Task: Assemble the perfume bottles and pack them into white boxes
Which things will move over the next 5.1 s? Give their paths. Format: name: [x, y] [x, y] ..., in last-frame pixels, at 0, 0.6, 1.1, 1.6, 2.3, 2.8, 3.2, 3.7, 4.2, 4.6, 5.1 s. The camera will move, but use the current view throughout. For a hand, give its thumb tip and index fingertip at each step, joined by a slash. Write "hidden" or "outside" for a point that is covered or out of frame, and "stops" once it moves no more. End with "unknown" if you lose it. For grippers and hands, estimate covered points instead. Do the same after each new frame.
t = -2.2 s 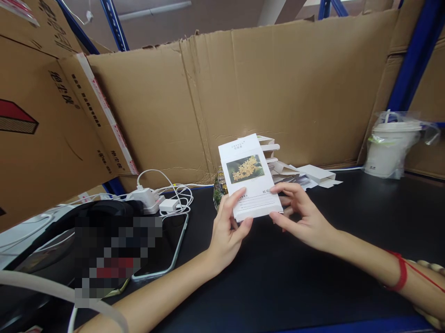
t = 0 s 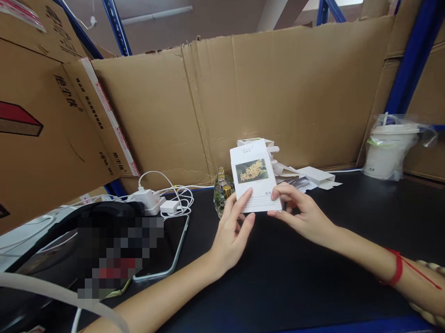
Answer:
white perfume box with flower picture: [255, 177] [242, 198] [248, 204] [243, 202] stops
plain white cardboard insert: [317, 176] [317, 176] [317, 176] [317, 176] hidden hidden hidden [286, 213] [257, 210] [270, 212] [274, 204]
left hand: [251, 215]/[251, 191] [249, 213]/[243, 218] [242, 206]/[226, 184] [262, 234]/[269, 243] [269, 247]/[264, 252] [267, 247]/[263, 251] [269, 246]/[278, 240] [288, 263]/[265, 198] [267, 232]/[242, 189] [272, 238]/[266, 197] [255, 225]/[271, 221]
right hand: [268, 210]/[270, 202] [265, 218]/[262, 208] [262, 215]/[257, 194] [265, 203]/[259, 193] unknown

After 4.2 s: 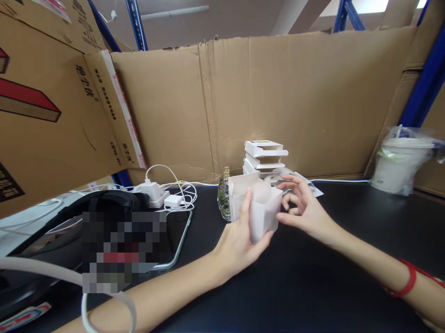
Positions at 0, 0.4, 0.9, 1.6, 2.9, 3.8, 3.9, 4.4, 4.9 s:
white perfume box with flower picture: [240, 196] [240, 196] [240, 196] [244, 203] [265, 214] [275, 215] [275, 216] [277, 218] [272, 218]
plain white cardboard insert: [264, 211] [277, 215] [282, 207] [298, 209] [319, 230] [319, 199] [315, 196] [317, 192] [312, 190]
left hand: [270, 234]/[248, 189] [275, 241]/[273, 199] [260, 226]/[277, 223] [240, 205]/[228, 187] [263, 229]/[266, 221] [269, 235]/[270, 222] [270, 235]/[270, 223] [271, 234]/[272, 228] [270, 233]/[272, 227]
right hand: [273, 217]/[280, 182] [265, 225]/[271, 186] [270, 211]/[276, 185] [309, 180]/[272, 194] [326, 195]/[284, 215] [344, 165]/[300, 177] [341, 162]/[305, 172] [326, 171]/[301, 171] [293, 193]/[303, 174]

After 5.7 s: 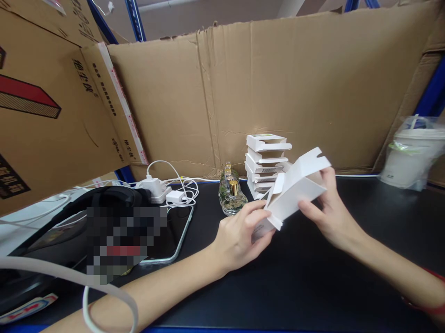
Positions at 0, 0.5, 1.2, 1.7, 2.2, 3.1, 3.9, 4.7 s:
white perfume box with flower picture: [268, 216] [262, 205] [262, 208] [266, 208] [276, 196] [317, 195] [270, 205] [277, 197]
plain white cardboard insert: [299, 185] [261, 178] hidden hidden hidden hidden hidden hidden
glass perfume bottle with gold cap: [234, 199] [234, 199] [234, 199] [234, 199] [235, 200] [237, 200] [237, 199] [250, 204]
left hand: [269, 228]/[268, 212] [257, 215]/[242, 185] [254, 210]/[257, 194] [255, 210]/[249, 185] [237, 198]/[228, 182] [232, 203]/[230, 191] [242, 204]/[232, 191] [250, 209]/[252, 197]
right hand: [290, 199]/[299, 163] [275, 210]/[275, 173] [275, 210]/[264, 192] [274, 209]/[283, 170] [281, 187]/[274, 185] [297, 182]/[287, 192] [277, 203]/[275, 189] [280, 198]/[278, 181]

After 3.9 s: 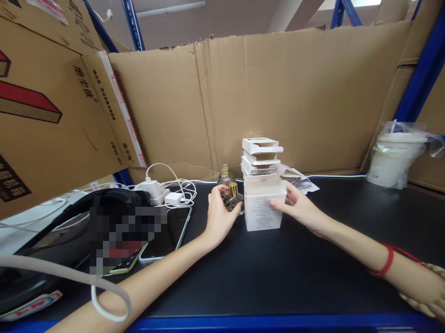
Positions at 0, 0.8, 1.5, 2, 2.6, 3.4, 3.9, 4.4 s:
white perfume box with flower picture: [264, 203] [270, 195] [273, 205] [268, 206] [264, 212] [264, 214] [260, 209] [260, 209]
glass perfume bottle with gold cap: [234, 199] [244, 202] [256, 218] [254, 197] [268, 196] [270, 198] [258, 197] [258, 198]
left hand: [238, 204]/[228, 192] [245, 207]/[246, 195] [253, 219]/[252, 207] [254, 205]/[249, 190] [251, 204]/[255, 187] [264, 221]/[253, 197] [246, 208]/[241, 185] [247, 205]/[244, 183]
right hand: [269, 201]/[268, 189] [272, 196]/[271, 181] [265, 220]/[259, 203] [261, 212]/[260, 195] [265, 204]/[264, 191] [267, 211]/[272, 198] [273, 200]/[271, 181] [277, 192]/[271, 184]

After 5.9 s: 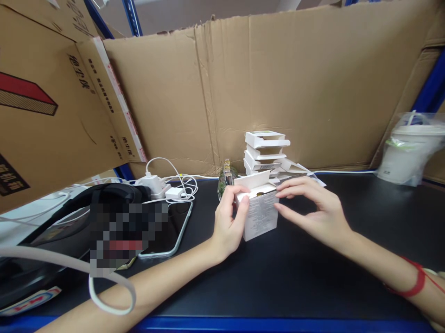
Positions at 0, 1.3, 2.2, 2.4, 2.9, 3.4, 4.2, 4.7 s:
white perfume box with flower picture: [258, 209] [265, 206] [268, 215] stops
left hand: [245, 196]/[249, 196] [253, 204]/[262, 192] [262, 220]/[267, 200] [260, 220]/[265, 200] [256, 217]/[262, 203] [258, 217]/[266, 202] [257, 217]/[267, 201] [254, 215]/[267, 196]
right hand: [277, 202]/[280, 198] [286, 185]/[272, 175] [282, 200]/[274, 197] [280, 199]/[269, 193] [280, 200]/[267, 195] [280, 202]/[269, 196] [285, 198]/[267, 196] [276, 207]/[263, 194]

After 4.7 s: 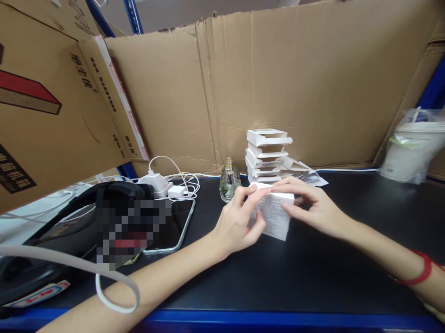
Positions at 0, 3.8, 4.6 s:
white perfume box with flower picture: [273, 212] hidden [355, 157]
left hand: [257, 212]/[270, 193] [261, 222]/[266, 219] [260, 223]/[265, 219]

